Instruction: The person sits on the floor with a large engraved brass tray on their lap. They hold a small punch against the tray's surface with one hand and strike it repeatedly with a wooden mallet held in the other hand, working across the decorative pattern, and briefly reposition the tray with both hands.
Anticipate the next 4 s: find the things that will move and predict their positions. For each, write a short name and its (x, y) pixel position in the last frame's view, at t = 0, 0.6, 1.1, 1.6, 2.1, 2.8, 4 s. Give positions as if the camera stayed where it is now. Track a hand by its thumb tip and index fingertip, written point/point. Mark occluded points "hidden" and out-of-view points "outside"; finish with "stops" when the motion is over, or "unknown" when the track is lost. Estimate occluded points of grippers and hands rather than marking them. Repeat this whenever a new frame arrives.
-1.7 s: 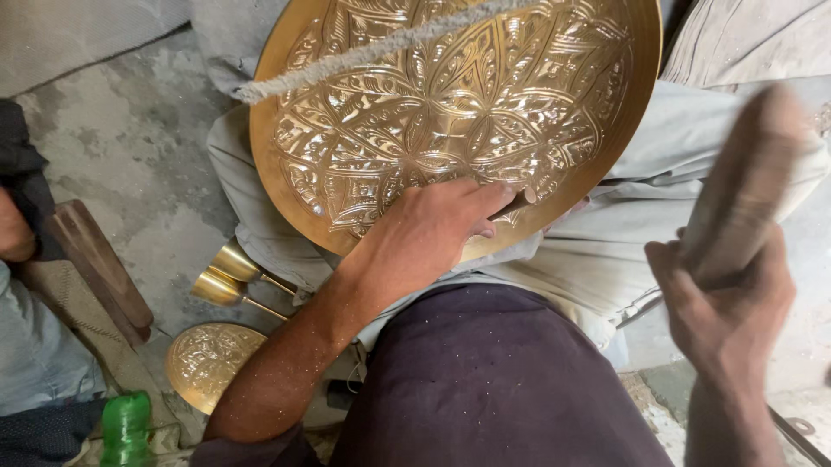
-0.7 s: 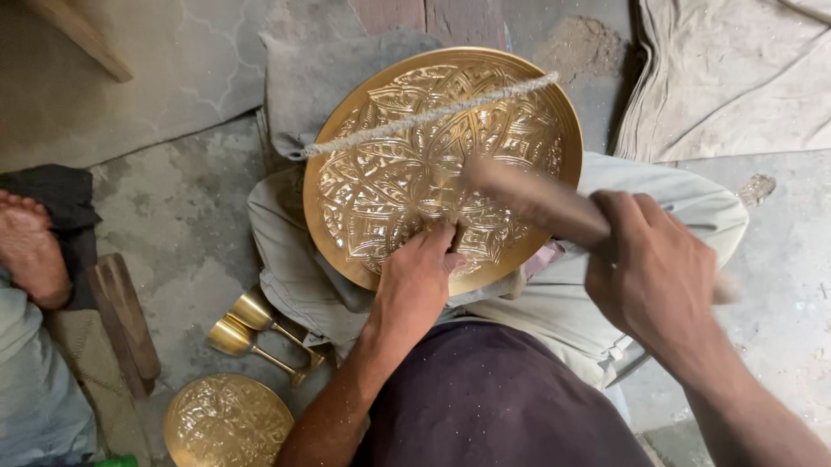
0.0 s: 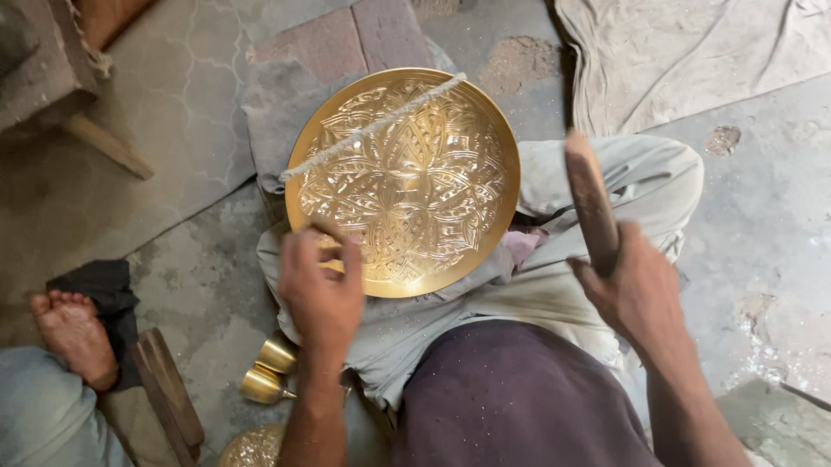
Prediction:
small engraving punch: (330, 231) (295, 107) (323, 111) (312, 113) (240, 106) (301, 290) (478, 215)
flat wooden mallet: (600, 227) (518, 333) (518, 333) (518, 333) (518, 333) (518, 333) (625, 155)
left hand: (355, 237)/(333, 238) (327, 80)/(321, 97) (362, 91)/(366, 121) (349, 87)/(352, 116) (259, 76)/(277, 85) (325, 287)/(318, 273) (486, 236)/(477, 204)
right hand: (575, 262)/(611, 242) (491, 104)/(487, 133) (503, 113)/(483, 144) (397, 64)/(381, 66) (475, 185)/(575, 123) (526, 262)/(535, 245) (622, 183)/(600, 160)

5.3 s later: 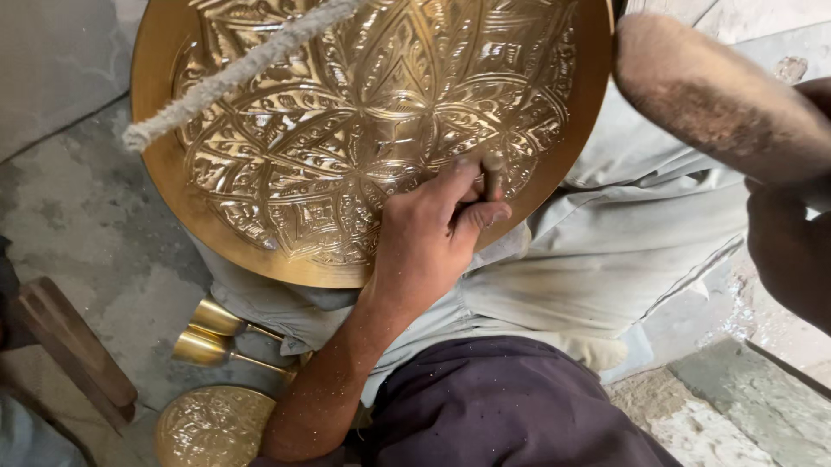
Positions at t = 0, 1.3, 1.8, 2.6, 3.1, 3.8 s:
small engraving punch: (493, 178) (493, 171) (494, 175) (495, 183) (495, 189) (444, 199)
flat wooden mallet: (747, 117) (682, 118) (677, 141) (671, 153) (653, 183) (726, 166)
left hand: (513, 208)/(497, 158) (501, 198)/(488, 169) (499, 202)/(488, 177) (500, 209)/(495, 172) (500, 207)/(493, 187) (467, 217)/(452, 188)
right hand: (761, 146)/(750, 97) (729, 115)/(705, 89) (734, 147)/(720, 134) (713, 176)/(693, 155) (703, 194)/(687, 172) (695, 242)/(746, 180)

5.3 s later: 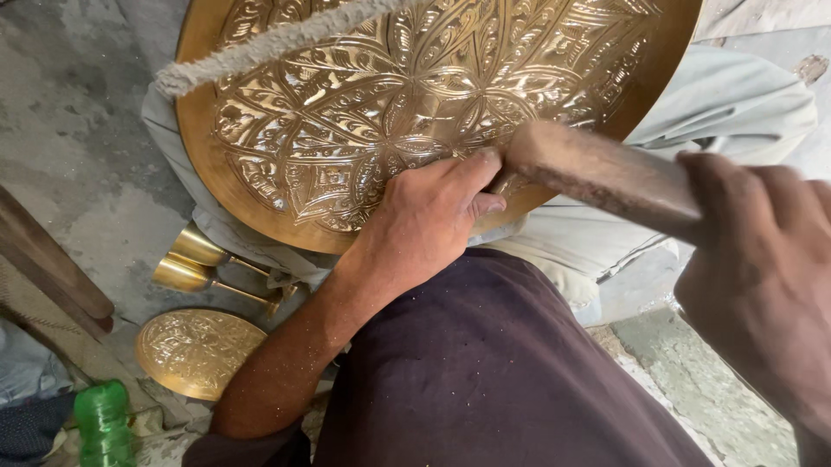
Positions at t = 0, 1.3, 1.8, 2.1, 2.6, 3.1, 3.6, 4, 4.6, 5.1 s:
small engraving punch: (500, 179) (499, 184) (502, 185) (397, 213) (406, 220) (411, 218) (416, 223) (408, 218) (409, 220) hidden
flat wooden mallet: (656, 195) (647, 219) (656, 222) (691, 183) (565, 163) (496, 180) (512, 183) (487, 160) (496, 140) (532, 178)
left hand: (499, 194)/(499, 169) (499, 205)/(502, 162) (494, 208)/(500, 172) (414, 216)/(390, 192) (436, 218)/(412, 213) (436, 218)/(416, 220) (436, 221)/(418, 217) (435, 219)/(414, 215) (436, 218)/(413, 212) (440, 220)/(419, 208)
right hand: (714, 214)/(722, 155) (693, 233)/(691, 181) (669, 254)/(697, 197) (678, 237)/(720, 168) (649, 142)/(604, 106) (578, 171)/(495, 118) (579, 156)/(488, 100) (565, 163)/(483, 103) (597, 160)/(483, 106) (610, 156)/(510, 100)

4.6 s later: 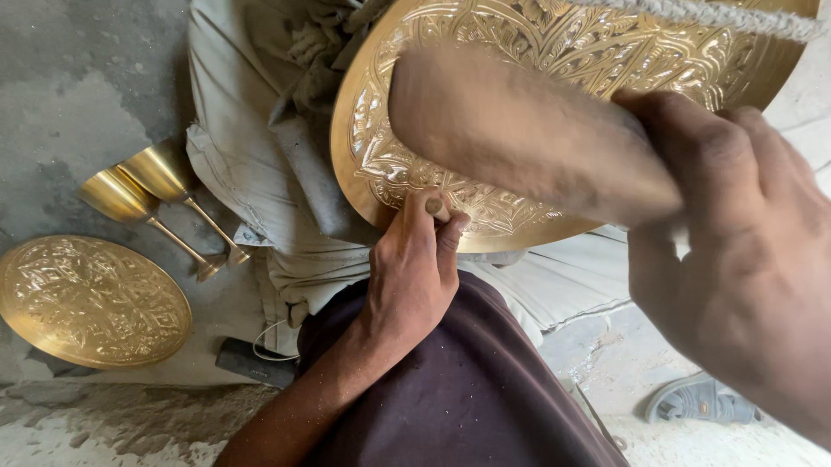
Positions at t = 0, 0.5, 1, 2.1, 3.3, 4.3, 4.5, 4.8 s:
small engraving punch: (439, 211) hidden hidden (431, 228) (437, 208) (395, 223) (385, 230) (434, 212)
flat wooden mallet: (591, 156) (603, 199) (603, 215) (612, 213) (598, 195) (616, 232) (638, 214) (620, 209)
left hand: (467, 217)/(444, 205) (461, 222)/(442, 206) (452, 234)/(442, 218) (450, 227)/(429, 207) (457, 225)/(437, 213) (426, 220)/(402, 201) (417, 229)/(392, 202) (457, 224)/(440, 193)
right hand: (664, 200)/(605, 120) (677, 200)/(617, 126) (662, 222)/(619, 158) (657, 224)/(612, 160) (651, 211)/(648, 142) (678, 229)/(654, 186) (698, 230)/(692, 171) (681, 231)/(673, 171)

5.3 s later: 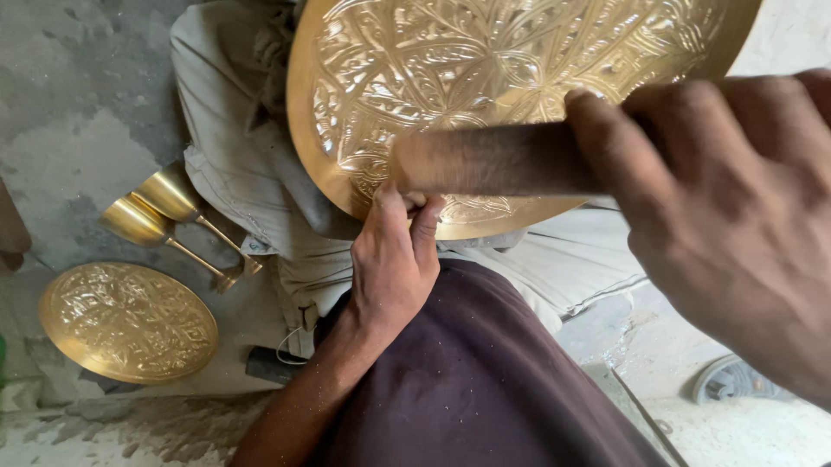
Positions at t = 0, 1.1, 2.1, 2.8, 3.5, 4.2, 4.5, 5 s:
small engraving punch: (414, 200) (412, 190) (413, 188) (405, 186) (405, 188) (407, 194) stops
flat wooden mallet: (584, 156) (611, 77) (585, 143) (684, 65) (617, 65) (578, 128) (563, 132) (558, 140)
right hand: (637, 160)/(589, 101) (633, 141)/(600, 53) (643, 140)/(607, 84) (626, 141)/(683, 30) (643, 133)/(569, 78) (622, 151)/(584, 58) (636, 138)/(603, 51) (620, 164)/(583, 63)

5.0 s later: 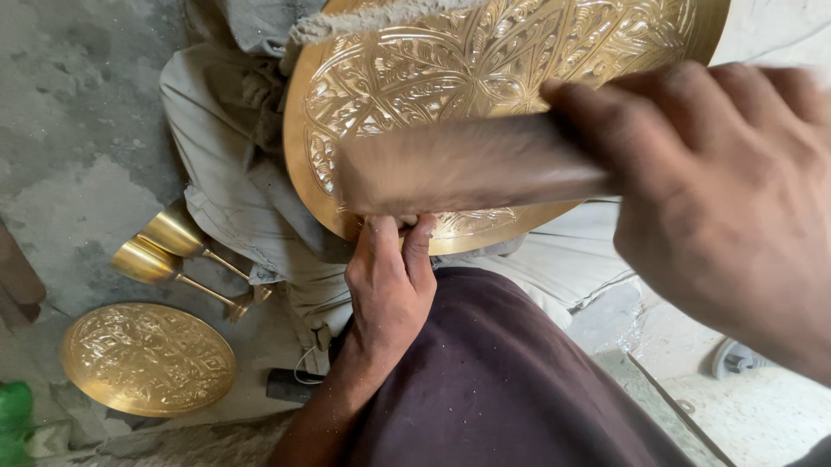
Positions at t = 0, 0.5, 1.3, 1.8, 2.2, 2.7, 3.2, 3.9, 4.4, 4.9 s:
large engraved brass tray: (500, 86) (500, 86) (500, 86) (500, 86) (499, 122) (493, 128) (466, 89) stops
small engraving punch: (406, 221) hidden hidden (268, 171) hidden hidden hidden (557, 202) stops
flat wooden mallet: (552, 158) (551, 176) (583, 213) (623, 254) (606, 271) (585, 294) (561, 319) (616, 301) (757, 228) (698, 254)
left hand: (431, 218)/(406, 203) (424, 225)/(406, 205) (422, 226)/(403, 202) (320, 162)/(273, 132) unknown
right hand: (614, 175)/(568, 86) (639, 166)/(580, 93) (640, 228)/(603, 152) (596, 252)/(634, 238) (716, 110)/(673, 89) (774, 135)/(716, 130) (528, 223)/(589, 186) (594, 302)/(613, 266) (664, 263)/(673, 254) (647, 251)/(668, 239)

